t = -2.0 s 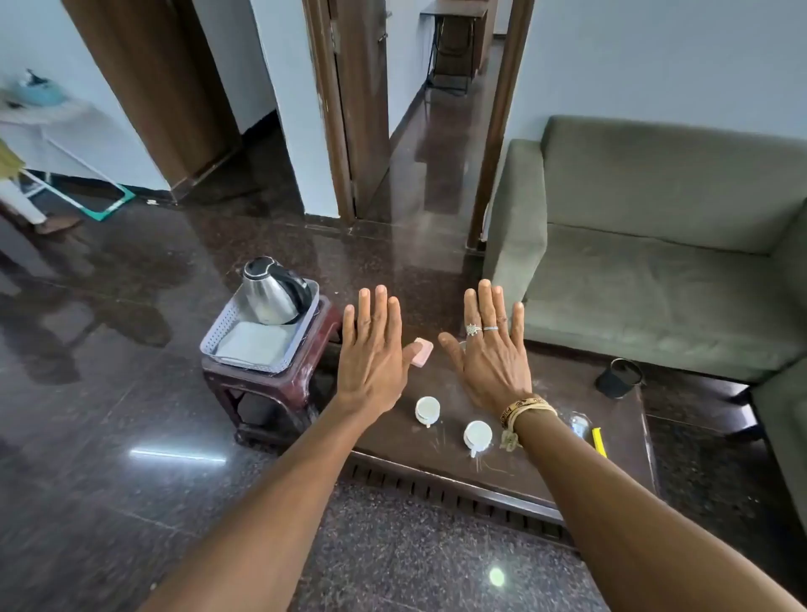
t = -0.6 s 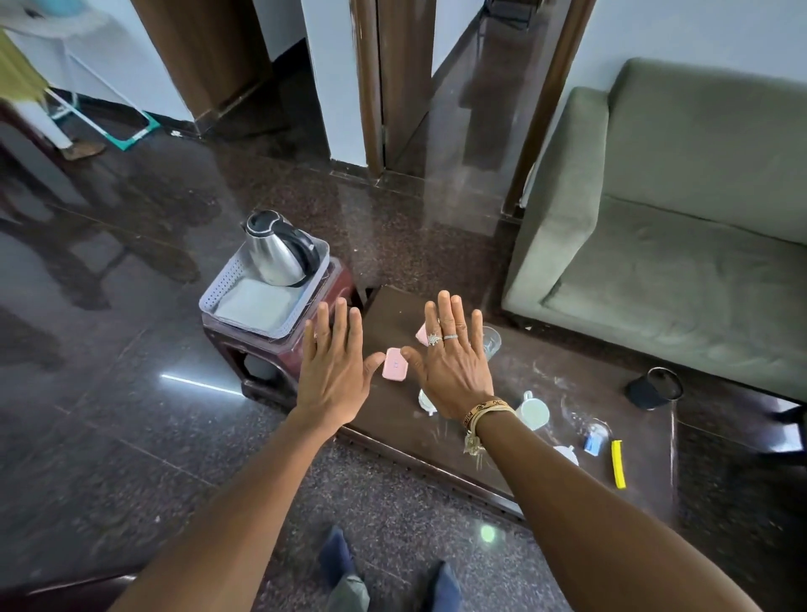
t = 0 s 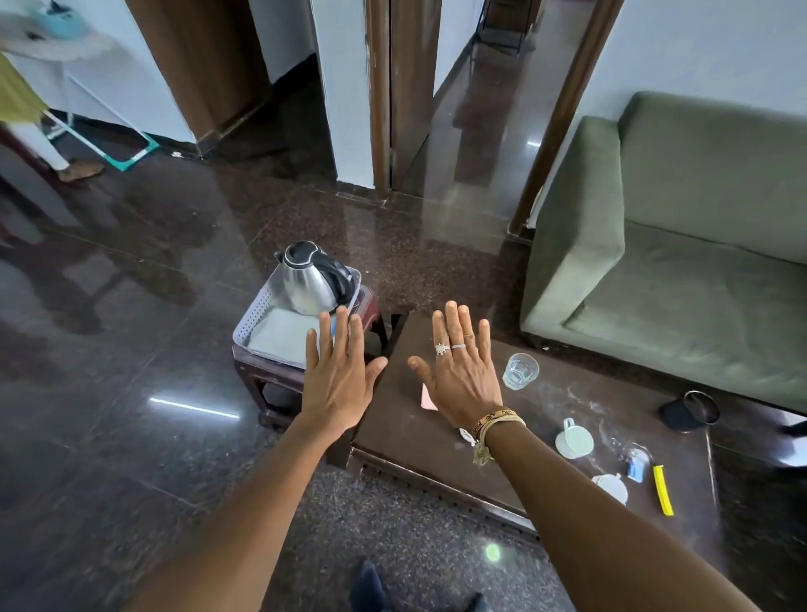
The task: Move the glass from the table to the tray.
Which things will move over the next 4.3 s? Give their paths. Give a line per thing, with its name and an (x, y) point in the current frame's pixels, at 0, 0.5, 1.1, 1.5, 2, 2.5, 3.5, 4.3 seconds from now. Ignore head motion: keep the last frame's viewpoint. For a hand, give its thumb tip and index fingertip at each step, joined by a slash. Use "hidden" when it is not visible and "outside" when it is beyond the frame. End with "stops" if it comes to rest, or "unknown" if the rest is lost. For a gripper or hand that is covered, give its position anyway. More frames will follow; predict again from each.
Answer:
left hand: (382, 356)/(350, 315) (372, 343)/(345, 310) (381, 316)/(356, 288) (366, 311)/(346, 286) (380, 312)/(366, 285) (441, 339)/(431, 314) (488, 361)/(484, 340) (493, 379)/(495, 349)
right hand: (414, 356)/(441, 313) (398, 342)/(421, 304) (399, 316)/(418, 283) (379, 317)/(405, 294) (393, 312)/(422, 290) (470, 339)/(500, 326) (502, 372)/(535, 353) (499, 381)/(527, 363)

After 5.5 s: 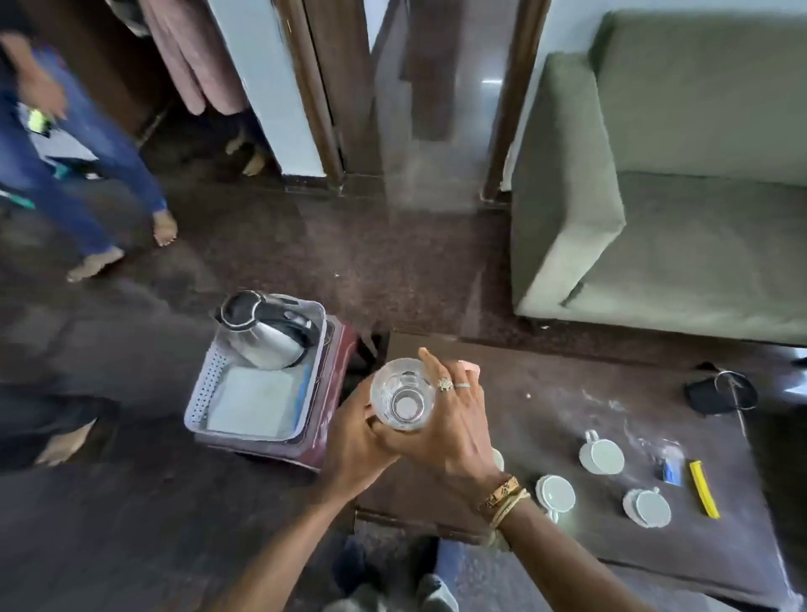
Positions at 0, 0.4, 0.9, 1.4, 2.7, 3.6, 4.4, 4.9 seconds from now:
clear drinking glass: (403, 395) (340, 408) (260, 404) (161, 387) (204, 369) (201, 381) (194, 382) (184, 387)
left hand: (422, 421)/(404, 373) (365, 433)/(332, 381) (293, 422)/(254, 369) (195, 406)/(167, 356) (223, 388)/(205, 347) (223, 399)/(199, 363) (220, 401)/(193, 366) (213, 403)/(184, 370)
right hand: (376, 428)/(422, 348) (307, 444)/(344, 361) (214, 440)/(276, 356) (109, 421)/(190, 345) (202, 309)/(222, 342) (254, 298)/(282, 325) (268, 294)/(284, 328) (270, 301)/(289, 334)

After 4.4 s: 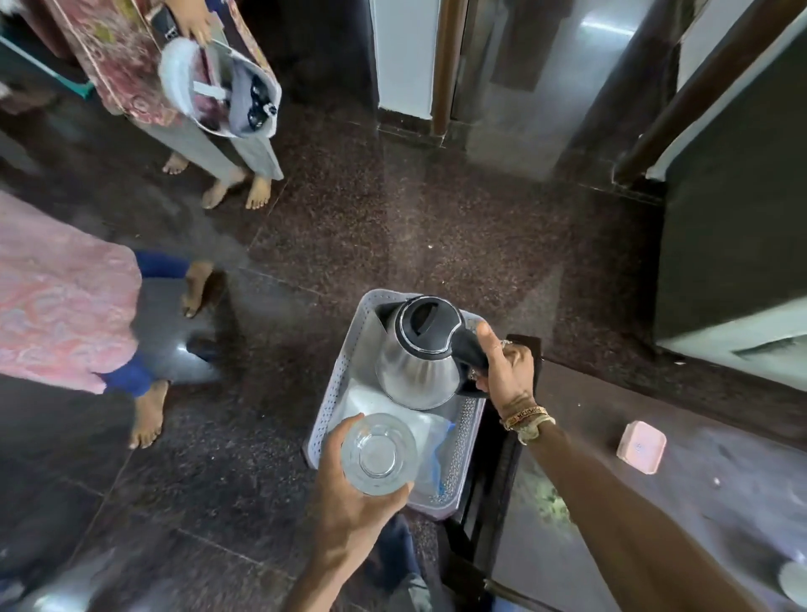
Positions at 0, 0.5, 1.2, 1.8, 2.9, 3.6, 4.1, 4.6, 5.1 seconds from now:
clear drinking glass: (378, 454) (380, 475) (383, 511) (391, 463) (388, 477) (446, 542) outside outside outside
steel kettle with black handle and lid: (425, 352) (445, 381) (454, 410) (424, 345) (410, 344) stops
left hand: (412, 488)/(371, 423) (423, 510)/(373, 440) (421, 552)/(405, 489) (420, 495)/(384, 431) (425, 516)/(377, 442) outside/(447, 505) unknown
right hand: (474, 324)/(489, 377) (527, 366)/(546, 422) (560, 414)/(559, 465) (490, 330)/(480, 343) (457, 482)/(463, 441) (432, 590)/(449, 503) unknown

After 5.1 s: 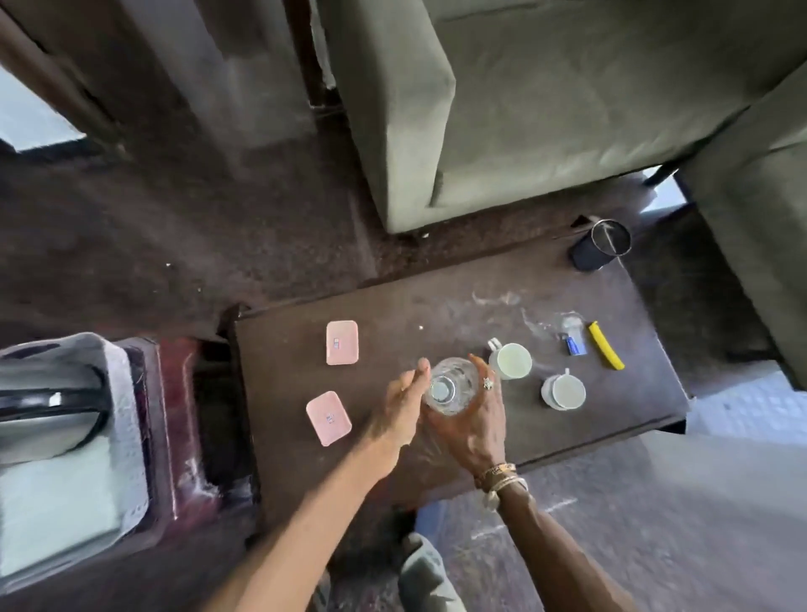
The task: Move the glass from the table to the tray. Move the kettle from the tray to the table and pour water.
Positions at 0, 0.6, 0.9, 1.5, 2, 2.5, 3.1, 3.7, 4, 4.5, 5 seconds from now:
clear drinking glass: (450, 386) (440, 327) stops
steel kettle with black handle and lid: (44, 410) (44, 410) (44, 410) (44, 410) (44, 410) (44, 410) (47, 405) (48, 409) (22, 416) (43, 417) (253, 390)
left hand: (430, 361)/(440, 383) (431, 334)/(440, 322) (424, 335)/(437, 323) (364, 358)/(366, 342) outside/(15, 462) outside outside outside outside outside (47, 345)/(55, 323)
right hand: (418, 405)/(459, 360) (429, 339)/(451, 307) (424, 339)/(446, 305) (408, 345)/(452, 301) (61, 434)/(115, 366) outside outside outside/(28, 402) outside/(4, 409) outside/(1, 450) (163, 460)/(247, 533)

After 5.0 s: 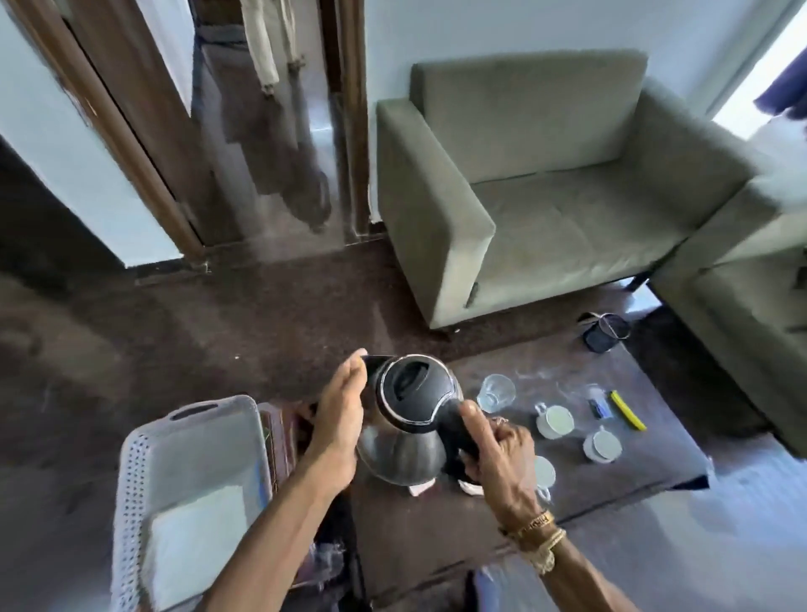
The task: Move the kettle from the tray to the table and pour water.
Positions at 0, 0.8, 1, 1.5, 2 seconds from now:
steel kettle with black handle and lid: (410, 418) (601, 417) (609, 420) (599, 438) (596, 431)
left hand: (364, 362)/(376, 350) (597, 360)/(574, 344) (633, 368)/(606, 353) (586, 357)/(595, 375) (572, 358)/(593, 369)
right hand: (463, 402)/(484, 457) (682, 405)/(691, 457) (688, 408)/(695, 458) (714, 432)/(730, 486) (712, 416)/(728, 476)

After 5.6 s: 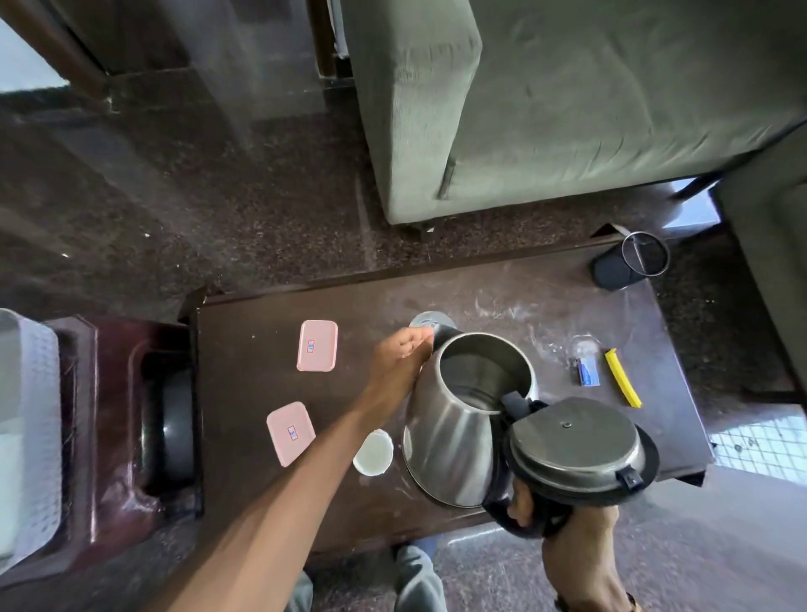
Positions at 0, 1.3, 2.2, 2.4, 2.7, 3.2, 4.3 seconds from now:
steel kettle with black handle and lid: (467, 419) (464, 424) (467, 427) (470, 425) (473, 427) (474, 439) (473, 451)
left hand: (435, 337)/(434, 347) (423, 370)/(443, 399) (429, 370)/(444, 414) (428, 367)/(445, 410) (433, 368)/(450, 405) (434, 375)/(450, 409) (435, 386)/(452, 424)
right hand: (519, 471)/(529, 504) (528, 411)/(505, 449) (541, 395)/(504, 439) (540, 387)/(503, 436) (545, 387)/(506, 434) (548, 395)/(509, 449) (547, 405)/(507, 458)

